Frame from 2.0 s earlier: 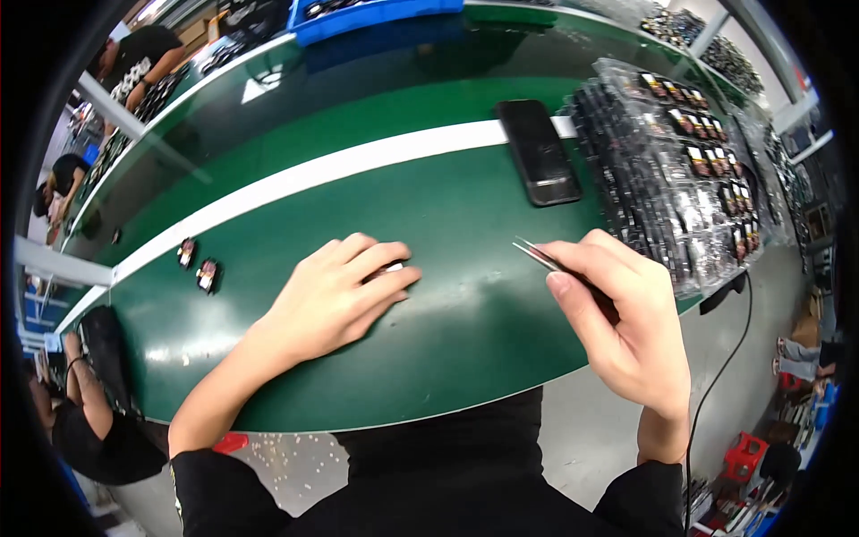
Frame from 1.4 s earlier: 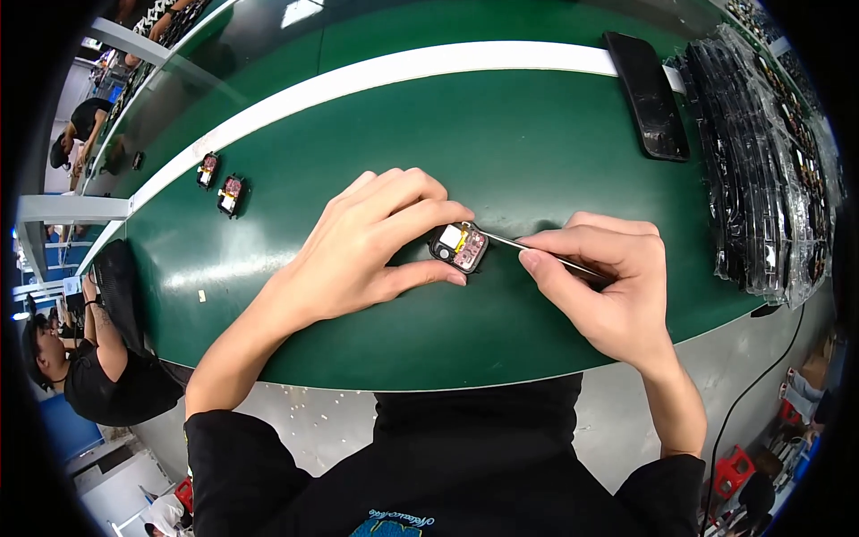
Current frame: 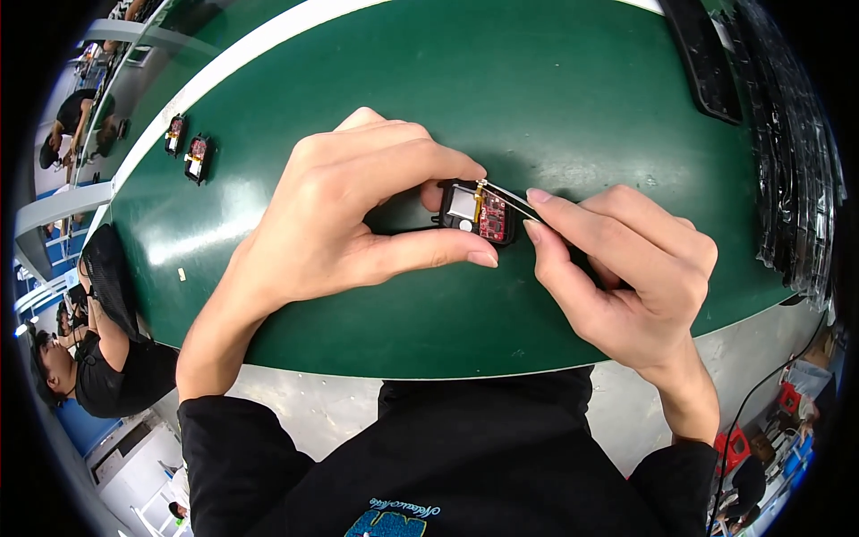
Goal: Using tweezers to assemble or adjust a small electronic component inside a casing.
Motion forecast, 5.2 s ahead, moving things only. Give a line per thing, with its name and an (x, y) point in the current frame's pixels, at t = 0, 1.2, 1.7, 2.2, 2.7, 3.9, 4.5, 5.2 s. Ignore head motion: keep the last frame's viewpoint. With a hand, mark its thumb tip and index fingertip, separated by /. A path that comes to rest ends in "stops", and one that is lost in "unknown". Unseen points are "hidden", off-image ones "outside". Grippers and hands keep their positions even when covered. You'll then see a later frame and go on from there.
metal tweezers: (529, 211) (552, 235) (555, 240) (553, 228) (562, 235) (657, 184) (570, 207) (566, 203)
open black smartwatch casing: (476, 212) (462, 229) (463, 230) (466, 226) (522, 244) hidden hidden hidden
open black smartwatch casing: (197, 158) (197, 158) (197, 158) (197, 158) (197, 158) (490, 175) (492, 203) (491, 200)
left hand: (467, 270)/(472, 172) (447, 289)/(458, 201) (450, 290)/(460, 203) (449, 282)/(480, 181) (391, 199)/(411, 123) (456, 214)/(498, 137) (470, 258)/(499, 163) (466, 252)/(498, 158)
right hand: (546, 222)/(534, 192) (548, 232)/(531, 212) (548, 235)/(532, 216) (553, 239)/(547, 205) (519, 270)/(549, 210) (666, 218)/(654, 168) (574, 211)/(565, 193) (562, 206)/(552, 190)

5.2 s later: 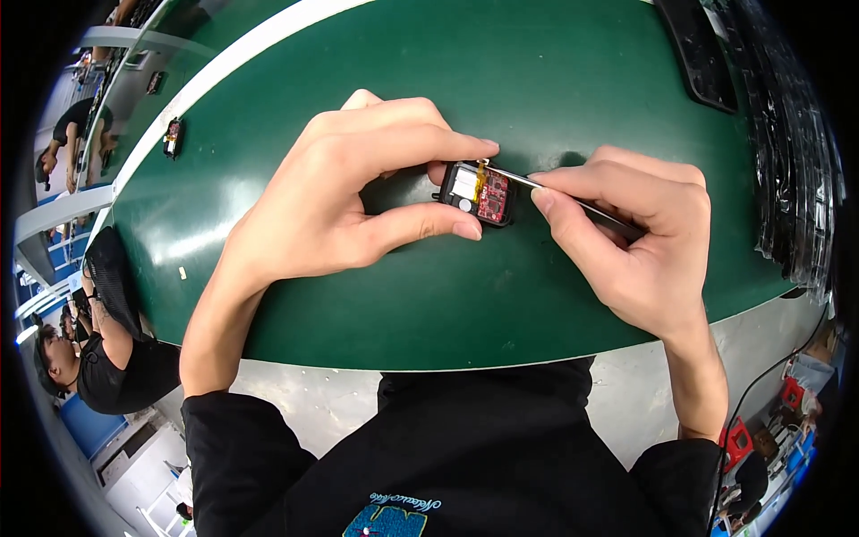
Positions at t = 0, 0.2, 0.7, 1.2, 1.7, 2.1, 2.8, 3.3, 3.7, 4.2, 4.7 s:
metal tweezers: (553, 193) (554, 194) (530, 183) (557, 200) (554, 209) (551, 214) (524, 205) (831, 217) hidden (759, 297) (556, 149)
open black smartwatch casing: (476, 192) (477, 188) (478, 185) (472, 199) (471, 204) (476, 203) (494, 214) (814, 186) hidden hidden hidden
open black smartwatch casing: (154, 82) (154, 82) (154, 82) (154, 82) (154, 82) (154, 82) (154, 82) (194, 41) (222, 19) (488, 157) (464, 158)
left hand: (454, 244)/(484, 151) (455, 243)/(485, 148) (457, 231)/(477, 149) (442, 256)/(471, 163) (449, 253)/(473, 174) (456, 251)/(476, 178) (455, 263)/(498, 160) (216, 44)/(203, 32) (227, 31)/(226, 12) (453, 205)/(500, 105) (447, 201)/(461, 127)
right hand: (549, 197)/(538, 181) (551, 196)/(540, 178) (553, 194)/(537, 165) (555, 203)/(542, 184) (546, 208)/(534, 190) (551, 212)/(537, 194) (501, 238)/(511, 176) unknown

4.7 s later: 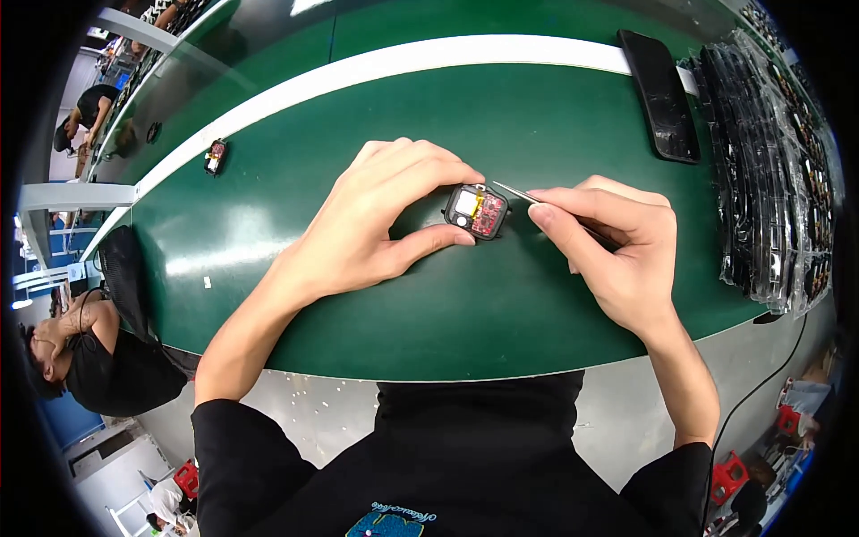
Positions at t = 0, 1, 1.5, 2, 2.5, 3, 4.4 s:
metal tweezers: (544, 205) (533, 222) (534, 227) (525, 226) (527, 233) (533, 236) (532, 242)
open black smartwatch casing: (476, 211) (482, 214) (476, 220) (476, 220) (475, 227) (471, 233) (469, 236)
left hand: (457, 244)/(472, 186) (461, 251)/(477, 188) (449, 259)/(471, 194) (454, 260)/(471, 195) (449, 265)/(469, 199) (448, 276)/(471, 207) (447, 269)/(467, 215)
right hand: (540, 217)/(536, 198) (537, 224)/(531, 204) (532, 230)/(526, 210) (530, 231)/(524, 211) (527, 232)/(520, 216) (529, 239)/(522, 223) (528, 242)/(520, 228)

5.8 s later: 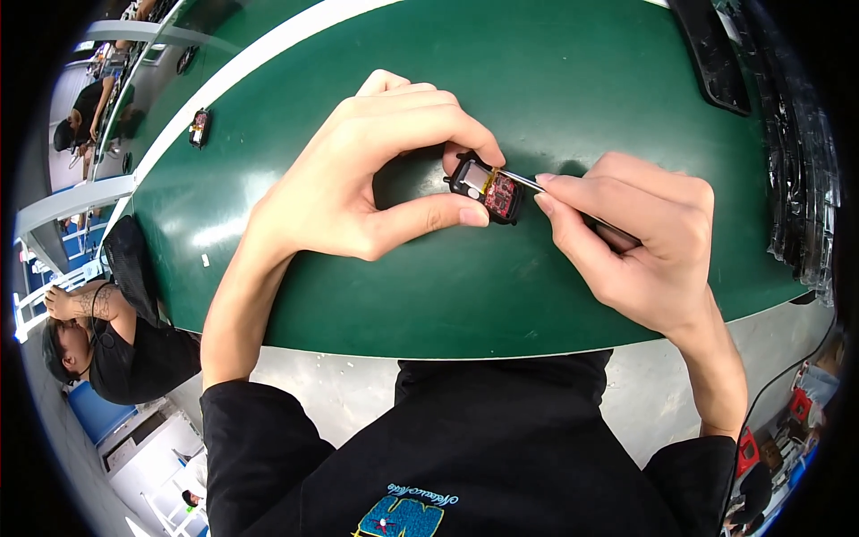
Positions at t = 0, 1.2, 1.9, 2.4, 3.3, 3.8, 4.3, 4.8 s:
metal tweezers: (561, 200) hidden (811, 139) (590, 134) (566, 161) (554, 152) (563, 166) (565, 174)
open black smartwatch casing: (200, 128) hidden (299, 95) (483, 132) (489, 148) (488, 143) (475, 160) (478, 167)
left hand: (460, 226)/(486, 164) (231, 148)/(212, 124) (332, 114)/(332, 69) (467, 169)/(494, 96) (471, 202)/(490, 125) (469, 194)/(485, 118) (455, 216)/(478, 132) (462, 219)/(485, 146)

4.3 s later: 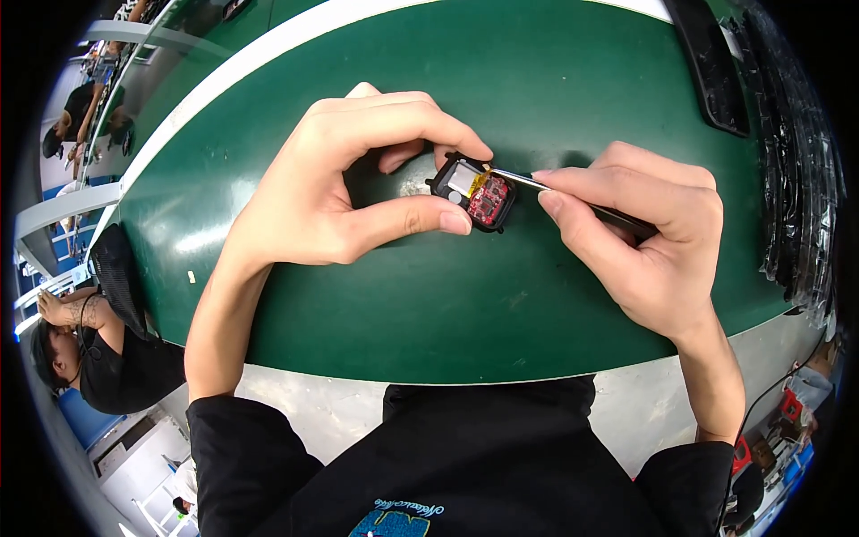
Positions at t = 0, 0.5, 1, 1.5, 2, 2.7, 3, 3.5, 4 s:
metal tweezers: (561, 193) (564, 201) (560, 203) (554, 210) (561, 160) (595, 199) (779, 283) hidden (770, 172)
open black smartwatch casing: (472, 192) (475, 199) (472, 199) (475, 204) (471, 196) (564, 216) (786, 277) hidden hidden
open black smartwatch casing: (238, 7) (238, 7) (238, 7) (238, 7) (238, 7) (238, 7) outside (519, 69) (498, 118)
left hand: (448, 243)/(474, 155) (455, 246)/(481, 170) (449, 242)/(473, 171) (454, 242)/(478, 172) (471, 239)/(487, 170) (425, 68)/(423, 19) outside (481, 103)/(496, 55) (481, 175)/(496, 70)
right hand: (557, 198)/(543, 176) (559, 202)/(543, 182) (559, 203)/(541, 185) (561, 211)/(544, 192) (565, 174)/(565, 156) (558, 239)/(574, 178) (719, 284)/(788, 208) unknown

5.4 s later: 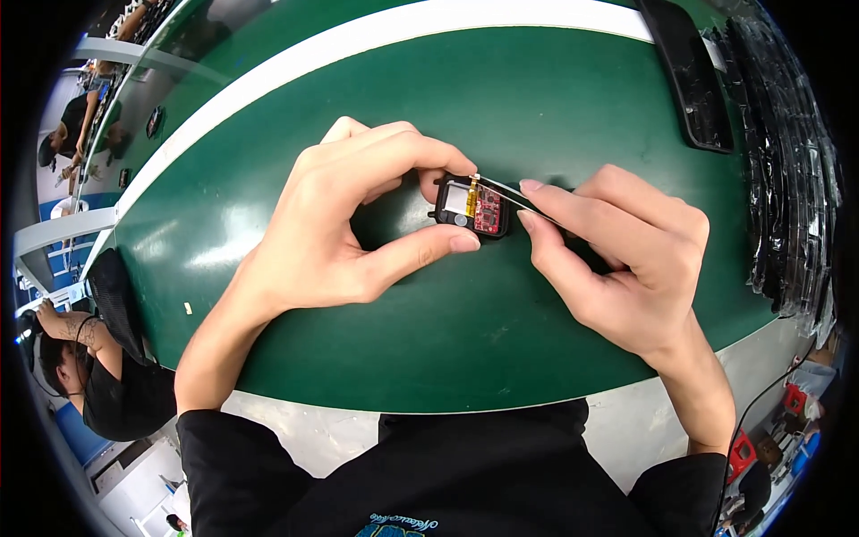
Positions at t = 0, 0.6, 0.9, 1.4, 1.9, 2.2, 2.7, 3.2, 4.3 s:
metal tweezers: (532, 207) (546, 218) (544, 221) (543, 224) (537, 224) (538, 224) (536, 228) (558, 213) hidden
open black smartwatch casing: (471, 207) (462, 221) (460, 226) (458, 232) (457, 230) (465, 233) (466, 234) (458, 235) hidden
open black smartwatch casing: (154, 121) (154, 121) (154, 121) (154, 121) (154, 121) (154, 121) (154, 121) (154, 121) (220, 74)
left hand: (448, 253)/(463, 174) (438, 272)/(458, 182) (439, 274)/(458, 187) (440, 271)/(456, 197) (437, 268)/(452, 193) (438, 265)/(452, 195) (436, 264)/(453, 194) (432, 259)/(464, 187) (224, 68)/(214, 57)
right hand: (544, 213)/(531, 184) (539, 221)/(528, 202) (539, 222)/(525, 207) (540, 224)/(526, 208) (535, 224)/(520, 210) (534, 224)/(519, 210) (535, 227)/(519, 214) (548, 216)/(540, 195) unknown

